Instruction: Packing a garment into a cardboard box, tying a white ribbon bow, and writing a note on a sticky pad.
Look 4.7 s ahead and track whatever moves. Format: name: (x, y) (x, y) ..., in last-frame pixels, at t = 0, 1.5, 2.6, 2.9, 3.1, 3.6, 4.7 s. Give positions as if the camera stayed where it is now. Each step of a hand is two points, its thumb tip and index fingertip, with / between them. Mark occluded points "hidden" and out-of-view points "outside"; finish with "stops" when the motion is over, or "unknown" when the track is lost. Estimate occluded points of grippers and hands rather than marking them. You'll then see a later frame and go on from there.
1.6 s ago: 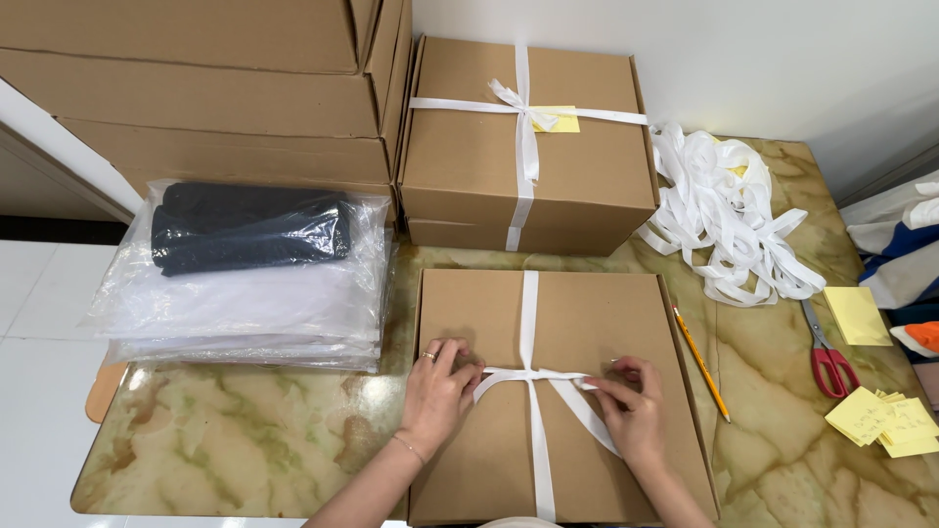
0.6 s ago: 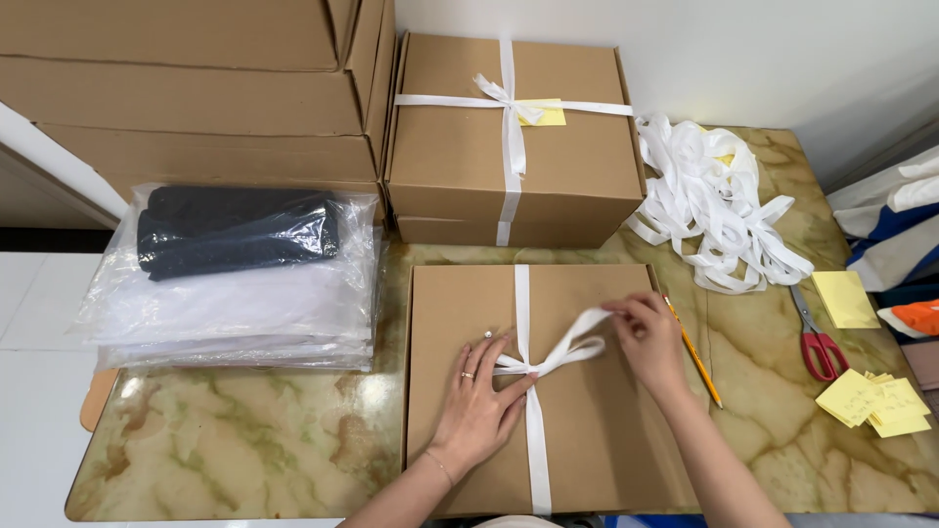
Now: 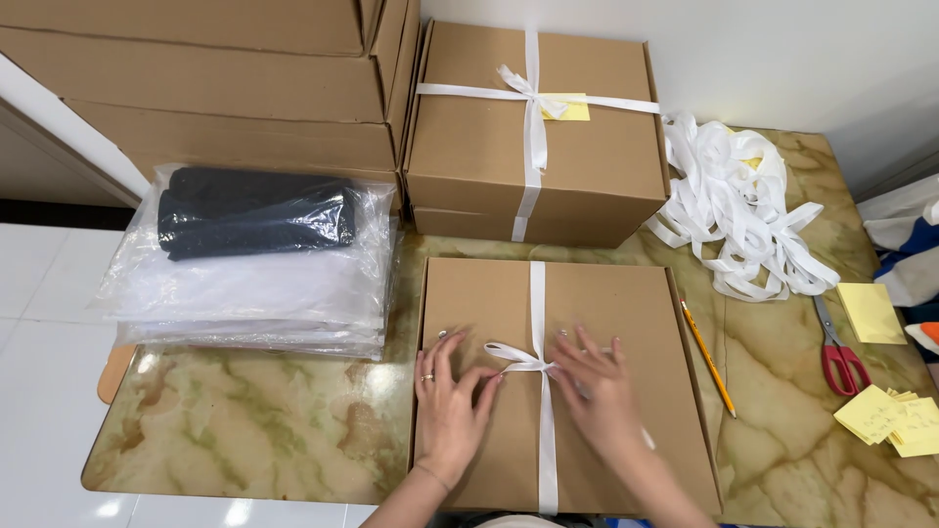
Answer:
left hand: (500, 378)/(492, 375) (494, 349)/(492, 351) (487, 350)/(485, 361) (474, 355)/(473, 357) (476, 354)/(472, 355) (490, 403)/(465, 355) (442, 370)/(413, 337)
right hand: (554, 378)/(548, 359) (604, 348)/(602, 358) (589, 356)/(592, 366) (587, 354)/(594, 369) (591, 354)/(596, 367) (616, 383)/(621, 370) (737, 407)/(710, 396)

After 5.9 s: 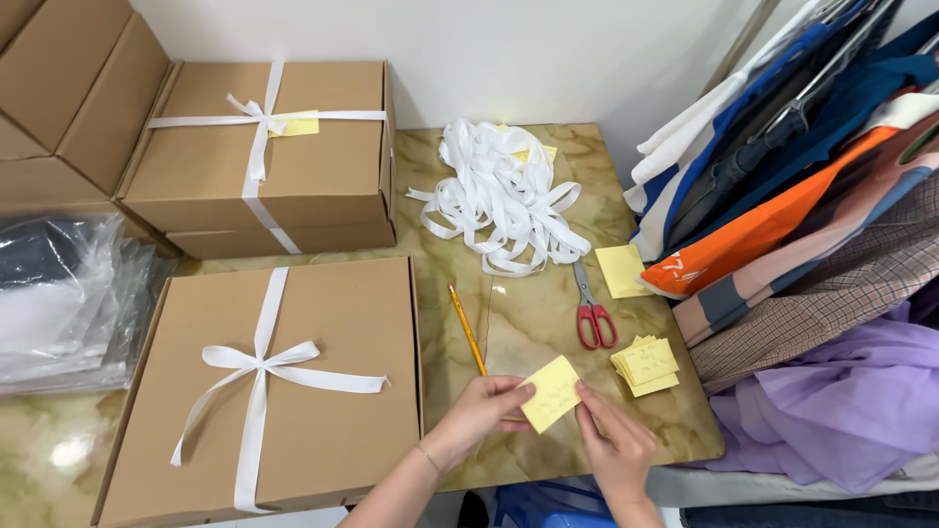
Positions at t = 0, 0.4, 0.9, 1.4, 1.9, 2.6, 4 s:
yellow sticky note: (550, 393) (498, 395) (356, 428) (281, 376) (224, 422) (256, 419) (279, 413)
left hand: (531, 382)/(545, 389) (478, 385)/(488, 400) (331, 410)/(299, 444) (201, 381)/(251, 423) (224, 403)/(248, 399) (179, 407)/(229, 405) (223, 422)/(256, 407)
right hand: (582, 399)/(578, 387) (554, 399)/(554, 352) (382, 403)/(350, 374) (295, 368)/(271, 355) (200, 463)/(191, 454) (285, 406)/(294, 396) (297, 395)/(315, 375)

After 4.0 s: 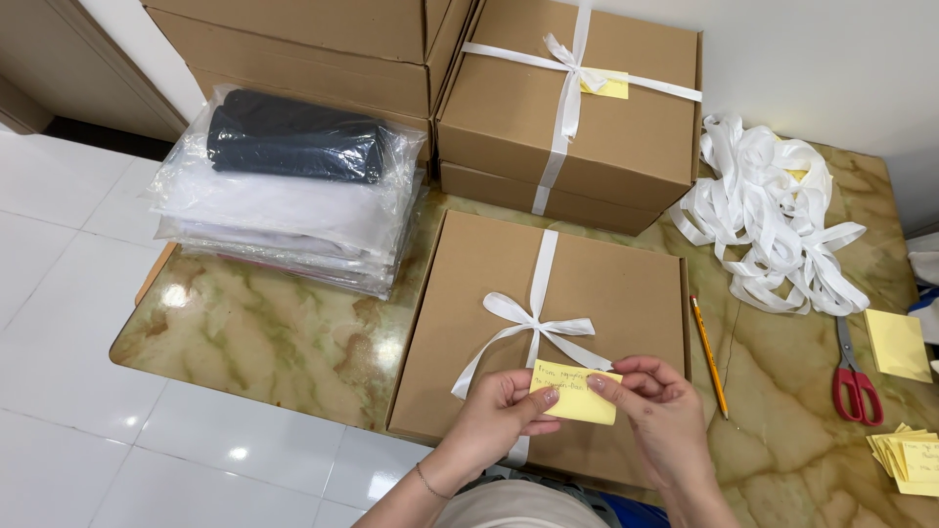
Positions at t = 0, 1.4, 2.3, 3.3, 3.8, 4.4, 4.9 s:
yellow sticky note: (575, 393) (573, 380) (596, 395) (593, 418) (596, 412) (585, 412) (587, 412)
yellow pencil: (709, 356) (709, 356) (709, 356) (696, 360) (830, 408) (677, 444) (669, 441)
left hand: (558, 393)/(573, 385) (571, 395)/(561, 433) (578, 418)/(597, 441) (571, 413)/(559, 409) (565, 422)/(565, 402) (566, 417)/(553, 394) (564, 420)/(550, 397)
right hand: (596, 381)/(614, 366) (573, 392)/(585, 432) (623, 392)/(608, 437) (692, 383)/(712, 397) (758, 393)/(769, 408) (604, 387)/(618, 415) (583, 393)/(603, 426)

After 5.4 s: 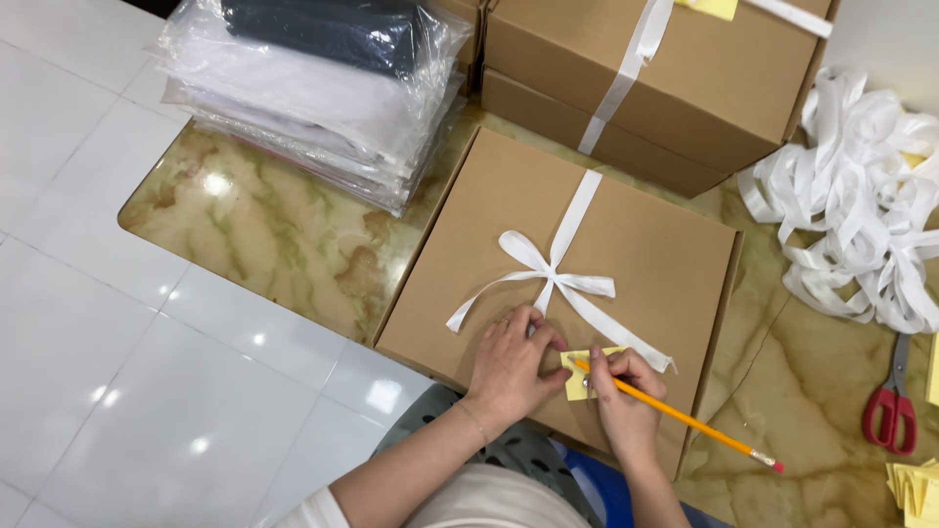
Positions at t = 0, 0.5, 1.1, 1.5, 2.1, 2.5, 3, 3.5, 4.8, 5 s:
yellow pencil: (676, 415) (694, 401) (712, 406) (692, 409) (681, 409) (673, 419) stops
right hand: (595, 350)/(609, 389) (622, 355)/(626, 365) (630, 356)/(640, 366) (602, 352)/(623, 384) (588, 359)/(604, 367) (592, 357)/(612, 397) (591, 357)/(612, 397) (594, 358)/(612, 399) (603, 360)/(618, 400) (604, 360)/(619, 400)

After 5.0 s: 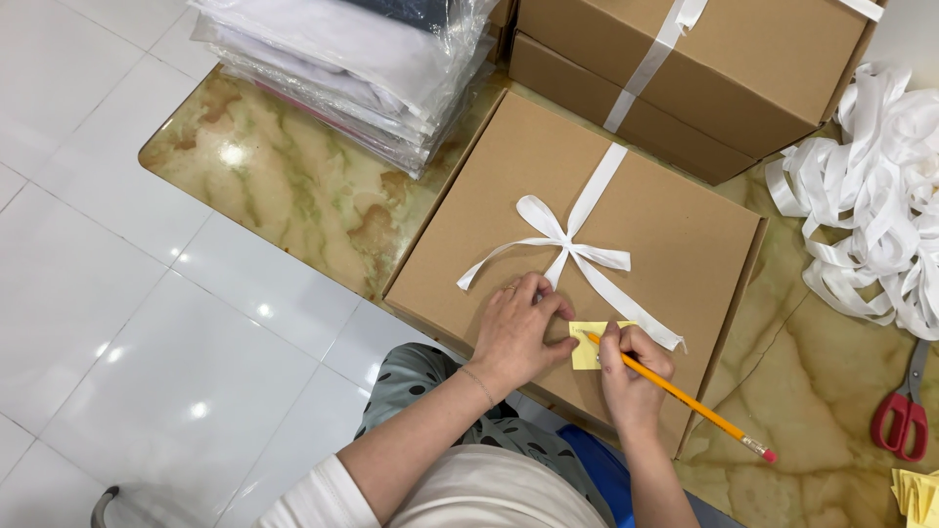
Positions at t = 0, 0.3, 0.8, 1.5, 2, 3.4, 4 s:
yellow pencil: (678, 393) (679, 397) (692, 397) (695, 386) (701, 388) (704, 390) (708, 387)
right hand: (614, 328)/(626, 368) (616, 329)/(629, 368) (630, 325)/(634, 368) (623, 322)/(636, 365) (631, 326)/(645, 365) (637, 322)/(642, 364) (641, 325)/(646, 365)

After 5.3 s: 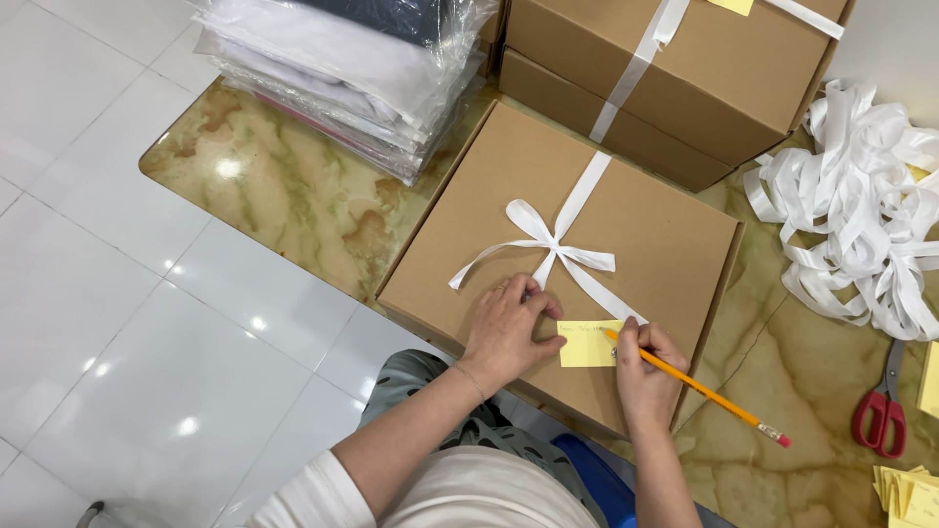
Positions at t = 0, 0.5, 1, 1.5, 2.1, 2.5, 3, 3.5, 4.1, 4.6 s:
yellow pencil: (694, 386) (694, 386) (693, 386) (704, 386) (705, 388) (706, 390) (706, 388) (711, 417) (663, 399) (660, 397)
left hand: (561, 343)/(552, 318) (561, 343)/(551, 318) (561, 343)/(552, 318) (560, 343)/(551, 318) (560, 343)/(551, 318) (560, 343)/(552, 318) (562, 343)/(553, 319) (562, 342)/(554, 319) (561, 322)/(554, 321) (559, 323)/(552, 321)
right hand: (632, 325)/(631, 363) (635, 324)/(634, 363) (631, 321)/(629, 359) (639, 324)/(639, 362) (643, 327)/(643, 363) (647, 329)/(647, 365) (648, 327)/(654, 365) (644, 329)/(648, 344) (590, 335)/(608, 374) (589, 338)/(608, 376)

